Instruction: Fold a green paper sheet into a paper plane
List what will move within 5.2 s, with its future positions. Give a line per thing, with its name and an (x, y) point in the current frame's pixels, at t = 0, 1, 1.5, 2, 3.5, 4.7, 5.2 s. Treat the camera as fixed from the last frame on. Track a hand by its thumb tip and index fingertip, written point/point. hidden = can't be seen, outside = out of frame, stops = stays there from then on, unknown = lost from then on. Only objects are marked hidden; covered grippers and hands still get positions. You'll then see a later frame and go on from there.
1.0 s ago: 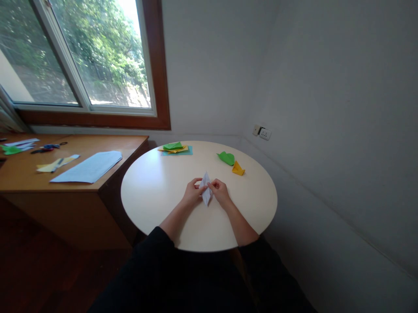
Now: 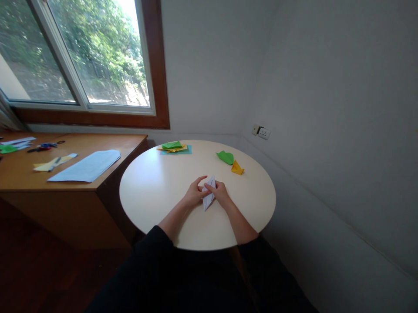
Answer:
white folded paper: (209, 193) (210, 193) (211, 190) (210, 191) (204, 186) (202, 183) (203, 182)
left hand: (213, 191)/(208, 178) (212, 189)/(207, 179) (211, 189)/(209, 181) (210, 186)/(207, 181) (207, 185)/(204, 185) stops
right hand: (205, 184)/(208, 187) (206, 183)/(209, 186) (209, 180)/(212, 184) (207, 181)/(211, 184) (207, 184)/(207, 177) (204, 184)/(206, 182) (204, 186)/(207, 184)

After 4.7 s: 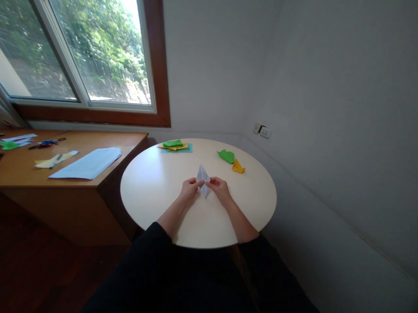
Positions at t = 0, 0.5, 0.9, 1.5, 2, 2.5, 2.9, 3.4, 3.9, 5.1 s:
left hand: (205, 181)/(201, 184) (206, 182)/(202, 182) (205, 181)/(198, 179) (209, 184)/(208, 179) (204, 179)/(204, 178) (201, 181)/(202, 177) (201, 182)/(202, 179) (203, 181)/(203, 178) stops

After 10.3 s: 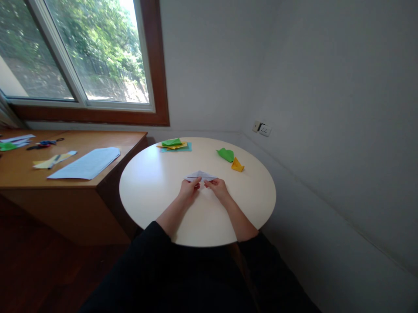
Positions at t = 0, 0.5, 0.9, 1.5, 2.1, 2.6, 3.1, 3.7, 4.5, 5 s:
white folded paper: (201, 176) (201, 176) (201, 176) (190, 173) (200, 179) (199, 183) (198, 187) (196, 185) (205, 174) (205, 176)
left hand: (203, 177)/(199, 179) (203, 177)/(199, 179) (203, 177)/(199, 179) (191, 173)/(188, 175) (198, 178)/(197, 177) (199, 181)/(199, 178) (203, 183)/(204, 180) (202, 180)/(203, 180) (193, 170)/(189, 166) (198, 173)/(202, 172)

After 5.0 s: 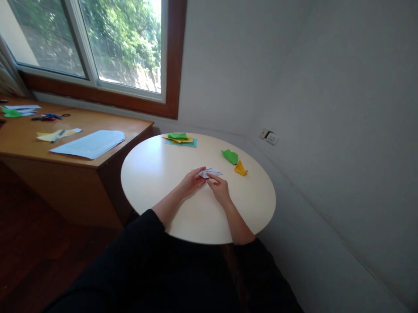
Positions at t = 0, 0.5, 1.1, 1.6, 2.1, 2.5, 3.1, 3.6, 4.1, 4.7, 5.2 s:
white folded paper: (208, 173) (211, 174) (208, 173) (207, 173) (206, 173) (205, 172) (205, 173) (206, 178) (206, 176) (207, 172) (202, 164)
left hand: (202, 169)/(206, 168) (207, 176)/(208, 173) (209, 177)/(208, 177) (208, 177)/(205, 178) (209, 175)/(206, 175) (207, 177)/(207, 177) (202, 176)/(204, 176) (206, 183)/(208, 184) (208, 183)/(209, 182) (208, 177)/(207, 176) (203, 169)/(194, 167)
right hand: (206, 180)/(206, 173) (207, 178)/(207, 175) (208, 177)/(207, 177) (207, 177)/(208, 177) (208, 176)/(209, 176) (208, 176)/(209, 176) (214, 174)/(215, 172) (212, 175)/(210, 175) (212, 177)/(210, 177) (212, 176)/(210, 173) (206, 169)/(205, 168)

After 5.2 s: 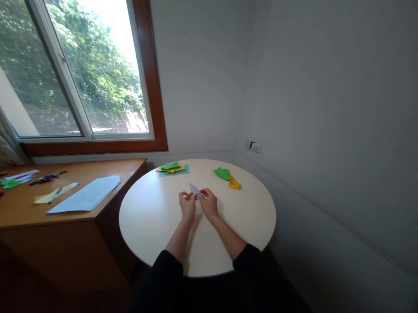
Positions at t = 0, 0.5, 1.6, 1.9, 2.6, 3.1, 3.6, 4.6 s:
left hand: (197, 194)/(189, 194) (200, 196)/(198, 198) (197, 198)/(191, 198) (197, 198)/(194, 199) stops

